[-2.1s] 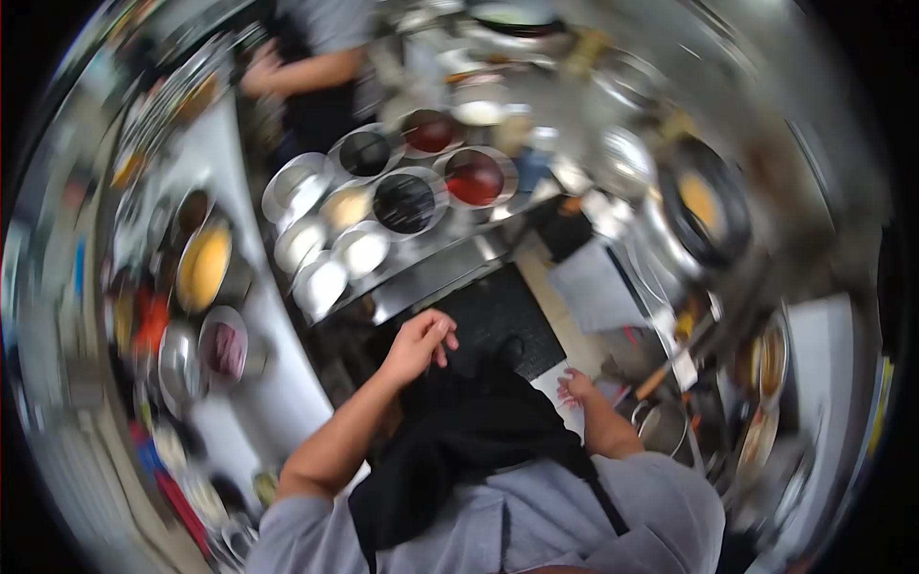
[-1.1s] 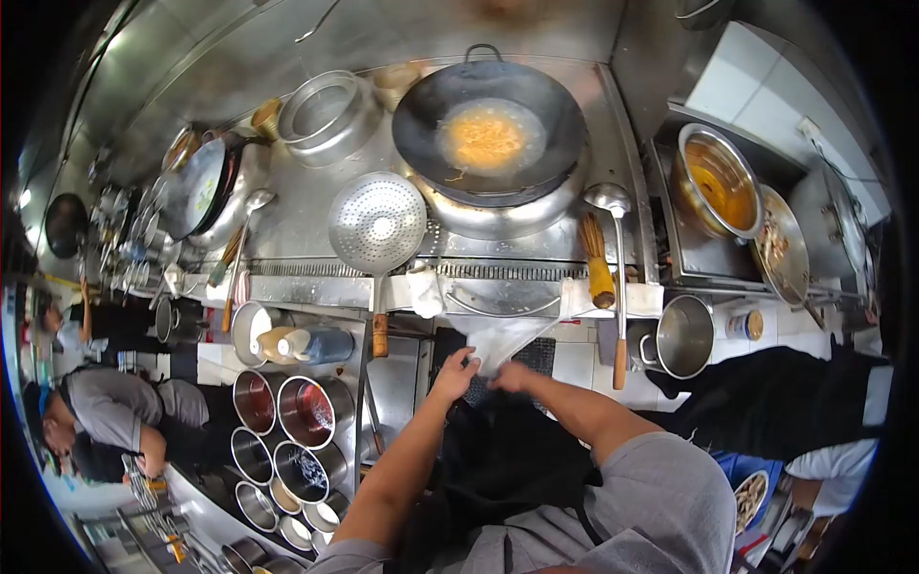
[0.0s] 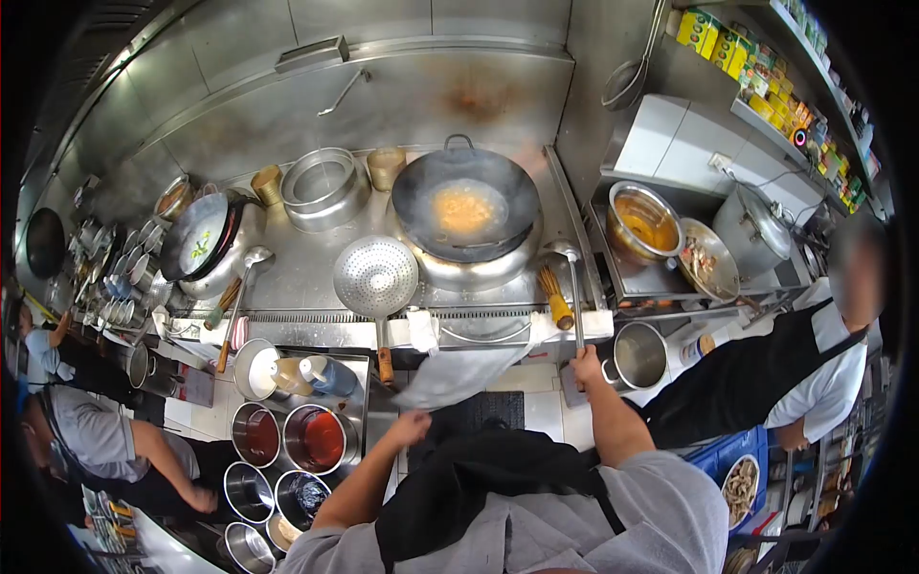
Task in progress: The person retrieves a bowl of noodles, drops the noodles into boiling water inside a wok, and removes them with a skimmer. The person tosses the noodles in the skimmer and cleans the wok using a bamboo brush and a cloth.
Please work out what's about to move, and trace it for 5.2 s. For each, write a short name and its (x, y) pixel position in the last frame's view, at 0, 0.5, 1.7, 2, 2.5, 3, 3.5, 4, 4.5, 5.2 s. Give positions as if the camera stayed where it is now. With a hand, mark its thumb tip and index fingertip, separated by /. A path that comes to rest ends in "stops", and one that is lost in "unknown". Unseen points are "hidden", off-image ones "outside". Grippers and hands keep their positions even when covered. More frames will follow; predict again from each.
long steel ladle: (576, 294) (514, 214) (506, 201) (524, 214) (478, 223) (510, 218) (498, 230) (479, 218) (506, 211) (524, 245)
small folded white cloth: (422, 330) (422, 330) (422, 330) (417, 331) (412, 301) (470, 252) (455, 276) (438, 348) (416, 344) (430, 353)
light grey towel: (457, 373) (482, 359) stops
yellow noodles: (464, 210) (464, 210) (464, 210) (464, 210) (473, 205) (459, 207) (449, 198) (450, 210) (450, 194) (462, 209)
left hand: (430, 421)/(428, 421) (402, 459)/(397, 455) (413, 422)/(411, 417) (418, 342)/(400, 330) (409, 292)/(403, 287) (466, 236)/(476, 244) (452, 259)/(459, 272) (434, 334)/(443, 341) (421, 335)/(422, 336) (433, 341)/(434, 343)
right hand: (573, 359)/(582, 349) (524, 285)/(529, 267) (521, 268)/(528, 237) (530, 266)/(541, 237) (501, 264)/(507, 244) (514, 274)/(526, 249) (502, 278)/(510, 252) (500, 257)/(506, 238) (503, 283)/(517, 251) (532, 338)/(539, 318)

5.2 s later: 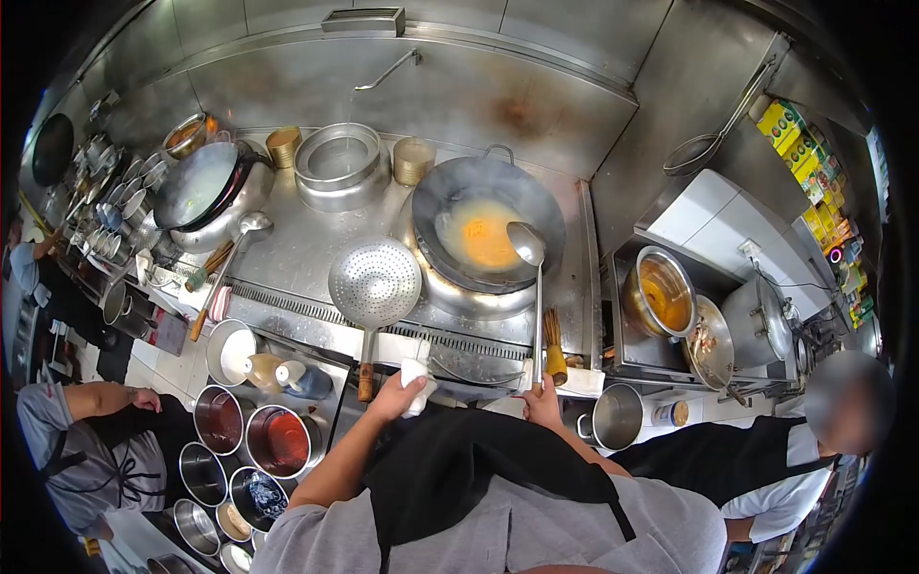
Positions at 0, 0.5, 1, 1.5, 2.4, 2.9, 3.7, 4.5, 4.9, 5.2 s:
long steel ladle: (540, 290) (512, 272) (526, 271) (507, 266) (582, 279) (578, 353) (574, 369) (576, 375) stops
small folded white cloth: (416, 385) (397, 398) (402, 400) (422, 392) (408, 402) (401, 416) (359, 497) (356, 487) (342, 489) (349, 504)
left hand: (423, 380)/(424, 380) (403, 391)/(405, 394) (409, 394)/(411, 395) (431, 387)/(430, 386) (415, 398)/(413, 398) (408, 417)/(404, 418) (373, 498)/(359, 501) (368, 492)/(359, 495) (355, 492)/(345, 498) (362, 503)/(356, 514)
right hand: (524, 394)/(536, 374) (511, 364)/(519, 343) (519, 331)/(530, 303) (522, 314)/(526, 293) (555, 372)/(577, 344) (559, 436)/(581, 405) (554, 446)/(575, 422) (552, 447)/(579, 421) (552, 449)/(576, 427) (553, 448)/(569, 431)

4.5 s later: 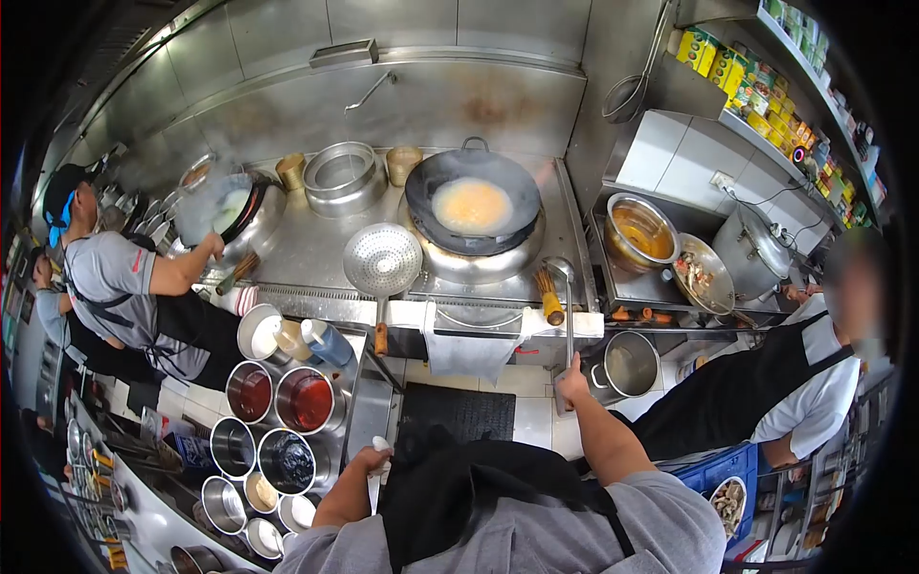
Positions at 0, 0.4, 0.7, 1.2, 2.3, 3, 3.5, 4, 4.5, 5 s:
long steel ladle: (569, 309) (570, 311) (571, 315) (574, 314) (576, 313) (520, 222) (497, 215) (497, 212) (578, 233) (505, 211)
small folded white cloth: (381, 451) (366, 452) (375, 465) (379, 463) (389, 463) (385, 464) (395, 372) (408, 312) (414, 304) (422, 304)
left hand: (391, 450)/(384, 458) (378, 449)/(370, 459) (386, 460)/(381, 474) (391, 458)/(383, 473) (401, 459)/(392, 469) (393, 456)/(390, 462) (402, 368)/(402, 375) (414, 307)/(413, 310) (422, 297)/(422, 303) (428, 295)/(429, 304)
right hand: (561, 381)/(582, 353) (561, 385)/(582, 362) (564, 387)/(577, 370) (574, 384)/(581, 375) (577, 378)/(583, 372) (516, 276)/(522, 262) (502, 264)/(515, 244) (534, 264)/(525, 249) (574, 319)/(591, 289) (548, 260)/(545, 238)

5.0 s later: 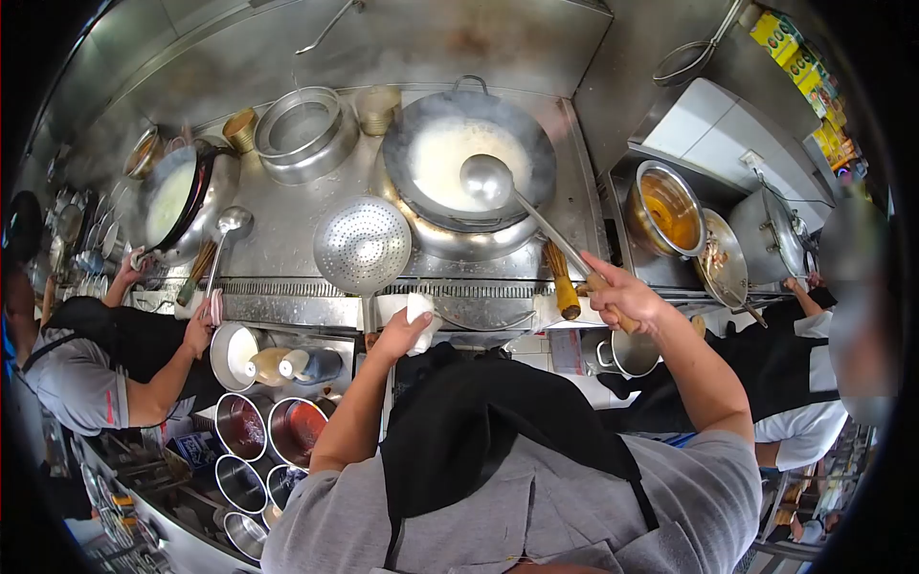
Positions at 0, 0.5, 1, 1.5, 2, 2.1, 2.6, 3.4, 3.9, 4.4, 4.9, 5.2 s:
long steel ladle: (536, 218) (459, 196) (605, 202) (498, 204) (502, 173) (517, 176) (362, 102) (366, 91) (565, 169) (524, 168) (510, 175) (484, 200)
small folded white cloth: (421, 321) (401, 343) (410, 325) (435, 296) (413, 332) (405, 336) (329, 326) (356, 302) (429, 294) (445, 281) (453, 258) (457, 243)
left hand: (429, 314)/(428, 318) (409, 339)/(407, 342) (416, 317)/(418, 321) (430, 279)/(440, 288) (411, 322)/(418, 329) (401, 323)/(407, 327) (327, 317)/(339, 318) (358, 294)/(365, 293) (431, 276)/(441, 281) (436, 264)/(452, 273) (442, 238)/(462, 247) (448, 223)/(470, 236)
right hand: (595, 304)/(585, 257) (512, 248)/(505, 241) (609, 283)/(620, 246) (530, 265)/(530, 229) (533, 240)/(532, 211) (531, 263)/(533, 226) (398, 178)/(395, 141) (407, 106)/(403, 109) (604, 199)/(594, 185) (565, 209)/(552, 191) (533, 225)/(531, 207) (514, 271)/(518, 230)

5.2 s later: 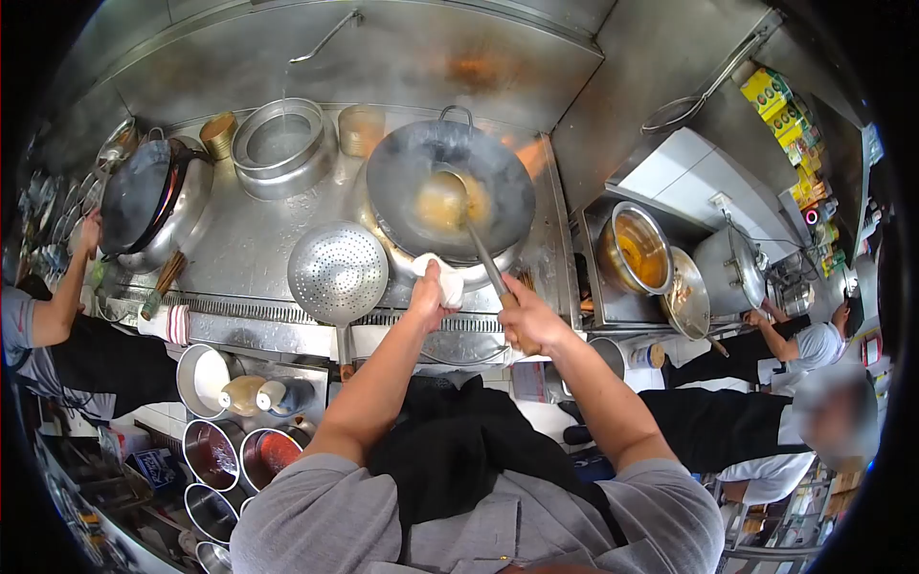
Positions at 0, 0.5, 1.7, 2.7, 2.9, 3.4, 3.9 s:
black wok: (449, 191) (451, 190) (457, 210) (455, 270) (448, 272) (440, 280) (441, 221)
long steel ladle: (475, 241) (478, 216) (549, 236) (555, 250) (550, 254) (547, 242) (550, 196)
small folded white cloth: (441, 280) (431, 287) (450, 297) (437, 376) (433, 381) (416, 383) (425, 355)
yellow noodles: (449, 202) (437, 192) (462, 215) (393, 278) (384, 287) (335, 302) (322, 303)
left hand: (433, 260)/(453, 273) (423, 269)/(440, 280) (456, 283)/(456, 282) (445, 371)/(443, 375) (440, 374)/(441, 377) (418, 371)/(424, 382) (435, 343)/(435, 364)
right hand: (503, 314)/(506, 272) (498, 291)/(504, 258) (579, 351)/(584, 310) (636, 371)/(629, 326) (640, 369)/(629, 323) (673, 350)/(645, 307) (739, 298)/(687, 256)

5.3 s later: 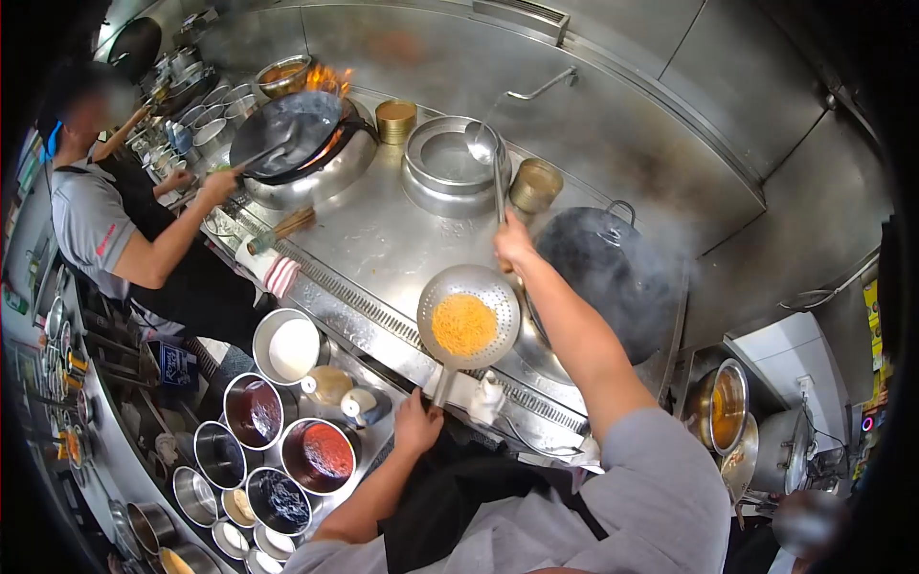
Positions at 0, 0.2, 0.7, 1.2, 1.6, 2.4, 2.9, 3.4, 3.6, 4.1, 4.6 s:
long steel ladle: (497, 172) (465, 170) (496, 212) (579, 247) (585, 196) (491, 173) (467, 174) (526, 229) (541, 249) (563, 219) (480, 163)
perforated steel skimmer: (468, 316) (466, 316) (456, 262) (462, 251) (478, 187) (456, 302) (455, 305) (460, 242) (464, 246) (465, 241) (442, 294)
yellow noodles: (464, 324) (460, 321) (454, 278) (473, 268) (494, 203) (455, 299) (455, 304) (461, 251) (468, 256) (471, 249) (441, 290)
left hand: (443, 412)/(422, 386) (441, 419)/(440, 415) (456, 360)/(454, 363) (470, 338)/(467, 341) (484, 324)/(477, 314) (441, 414)/(437, 407) (441, 411)/(440, 407) (466, 338)/(463, 340) (472, 335)/(471, 340) (472, 337)/(469, 341) (432, 414)/(426, 404)
right hand: (496, 240)/(509, 209) (463, 190)/(467, 184) (533, 245)/(526, 240) (601, 374)/(611, 317) (601, 357)/(602, 289) (497, 230)/(506, 203) (481, 184)/(481, 188) (576, 278)/(559, 253) (586, 316)/(578, 279) (588, 342)/(595, 287) (475, 204)/(478, 183)

